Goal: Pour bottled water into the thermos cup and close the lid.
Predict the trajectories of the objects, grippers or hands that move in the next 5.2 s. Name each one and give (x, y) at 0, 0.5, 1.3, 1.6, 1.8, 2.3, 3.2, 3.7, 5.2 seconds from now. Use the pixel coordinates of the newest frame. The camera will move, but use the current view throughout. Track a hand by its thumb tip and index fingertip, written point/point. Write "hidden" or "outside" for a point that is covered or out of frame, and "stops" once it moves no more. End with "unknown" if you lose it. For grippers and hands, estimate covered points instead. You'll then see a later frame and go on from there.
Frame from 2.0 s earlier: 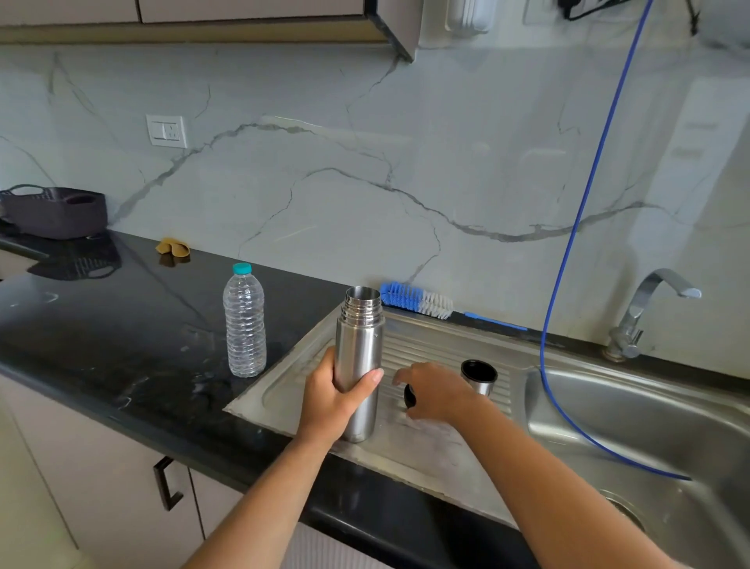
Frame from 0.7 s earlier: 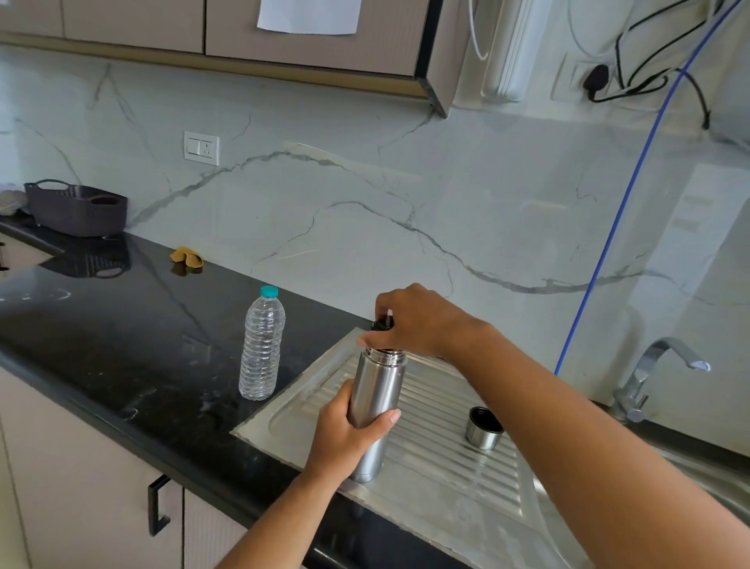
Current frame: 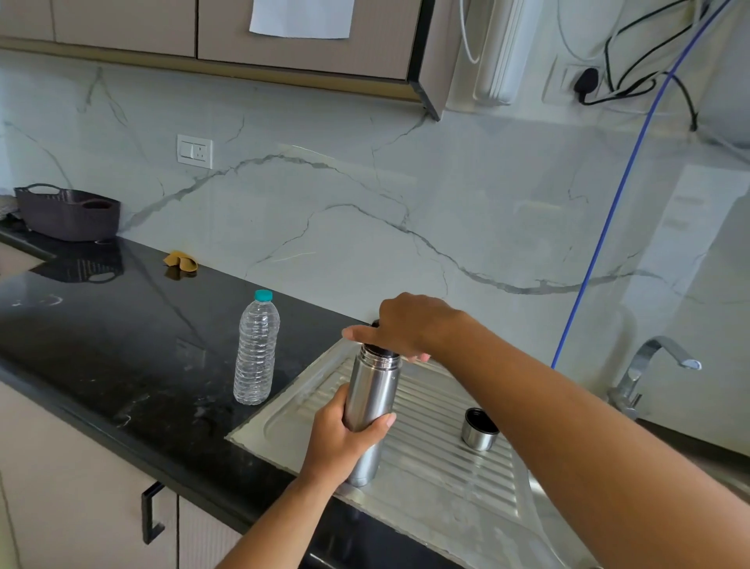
steel thermos cup lid: (479, 429) (479, 429) (479, 429) (479, 429) (479, 429) (479, 429) (479, 429) (479, 429) (389, 332)
right hand: (348, 334)/(395, 346) (358, 332)/(395, 341) (352, 326)/(404, 341) (364, 333)/(396, 343) (353, 327)/(400, 339) (366, 316)/(390, 331) (372, 320)/(391, 336) (408, 294)/(417, 341) (371, 331)/(376, 299)

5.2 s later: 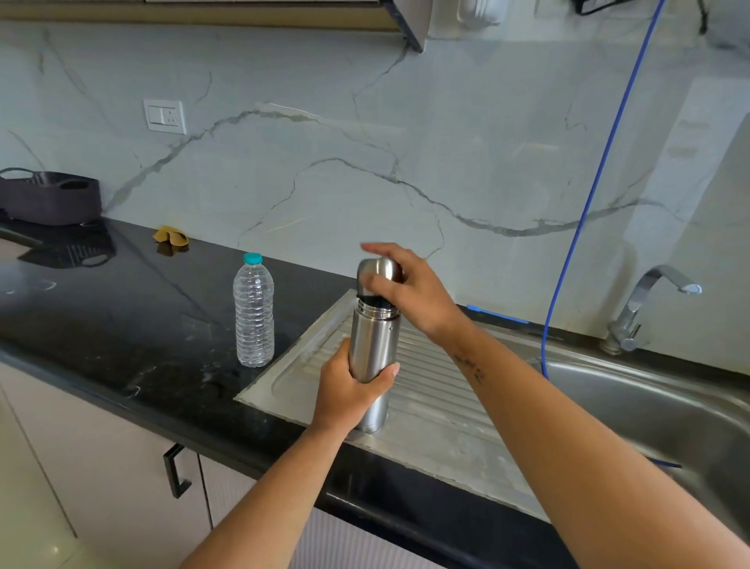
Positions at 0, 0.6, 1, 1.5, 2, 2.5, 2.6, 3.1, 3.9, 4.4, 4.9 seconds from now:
steel thermos cup lid: (377, 277) (380, 299) (381, 300) (380, 299) (380, 301) (379, 302) (380, 301) (379, 293) (376, 293) (372, 288) (379, 293)
left hand: (396, 368)/(374, 344) (395, 368)/(373, 344) (396, 369)/(373, 345) (397, 369)/(373, 343) (396, 369)/(373, 344) (396, 370)/(372, 343) (396, 370)/(372, 343) (396, 370)/(372, 345) (400, 372)/(374, 348) (395, 373)/(373, 352) (393, 389)/(371, 357)
right hand: (363, 281)/(365, 249) (349, 294)/(380, 291) (353, 303)/(373, 293) (351, 294)/(381, 293) (342, 280)/(387, 287) (341, 283)/(392, 293) (341, 284)/(389, 291) (354, 296)/(382, 290) (352, 292)/(356, 290) (357, 278)/(364, 277) (358, 352)/(390, 320)

